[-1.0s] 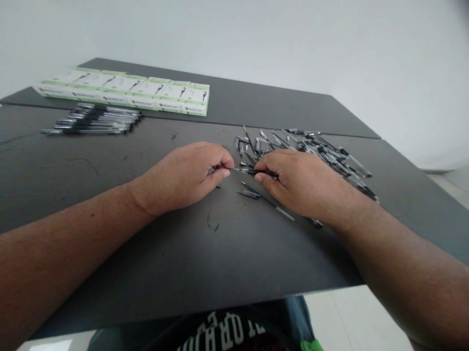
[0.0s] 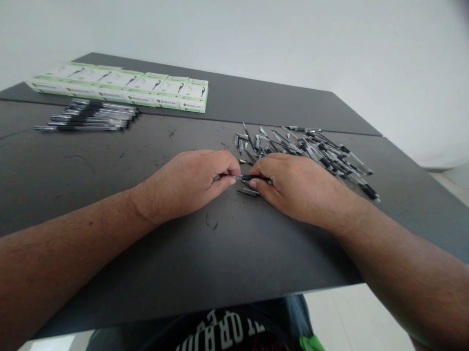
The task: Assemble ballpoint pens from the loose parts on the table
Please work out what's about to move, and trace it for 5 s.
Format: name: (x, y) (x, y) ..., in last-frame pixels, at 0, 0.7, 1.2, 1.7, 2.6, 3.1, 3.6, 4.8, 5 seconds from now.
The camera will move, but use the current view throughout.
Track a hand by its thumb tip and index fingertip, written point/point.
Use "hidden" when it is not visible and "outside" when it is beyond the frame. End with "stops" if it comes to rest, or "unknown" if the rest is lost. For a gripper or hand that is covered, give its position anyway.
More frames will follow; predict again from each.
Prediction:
left hand: (229, 178)/(234, 179) (231, 182)/(242, 169) (231, 178)/(230, 182) stops

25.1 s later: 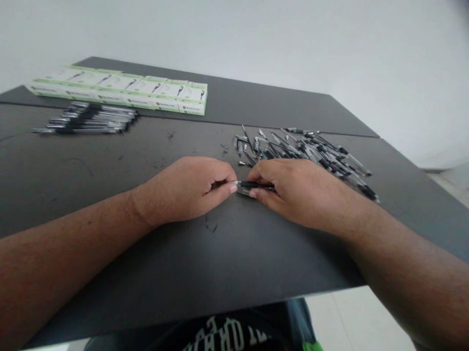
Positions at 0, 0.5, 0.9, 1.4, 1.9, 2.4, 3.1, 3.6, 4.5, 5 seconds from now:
clear pen with black grip: (248, 184) (247, 184) (247, 183) (253, 171) (253, 170) (251, 184) (249, 187) (248, 187) (246, 181) (243, 171)
pen cap with black clip: hidden hidden hidden (205, 187) (203, 185) (213, 181) (228, 186) (229, 186) (223, 179) (221, 171)
small silver pen tip: (239, 183) (239, 183) (239, 182) (239, 167) (241, 166) (237, 182) hidden hidden hidden hidden
left hand: (233, 186)/(229, 191) (233, 186)/(228, 191) (233, 186)/(229, 191) (208, 154)/(217, 157) (200, 191)/(207, 184) (210, 187)/(212, 183) (225, 190)/(228, 188) (229, 191)/(229, 188) (230, 183)/(232, 182) (229, 175)/(233, 170)
right hand: (252, 189)/(247, 186) (250, 187)/(248, 189) (251, 187)/(247, 188) (253, 175)/(249, 175) (254, 173)/(250, 174) (253, 186)/(249, 188) (254, 189)/(251, 190) (254, 189)/(254, 191) (255, 187)/(247, 178) (259, 173)/(252, 173)

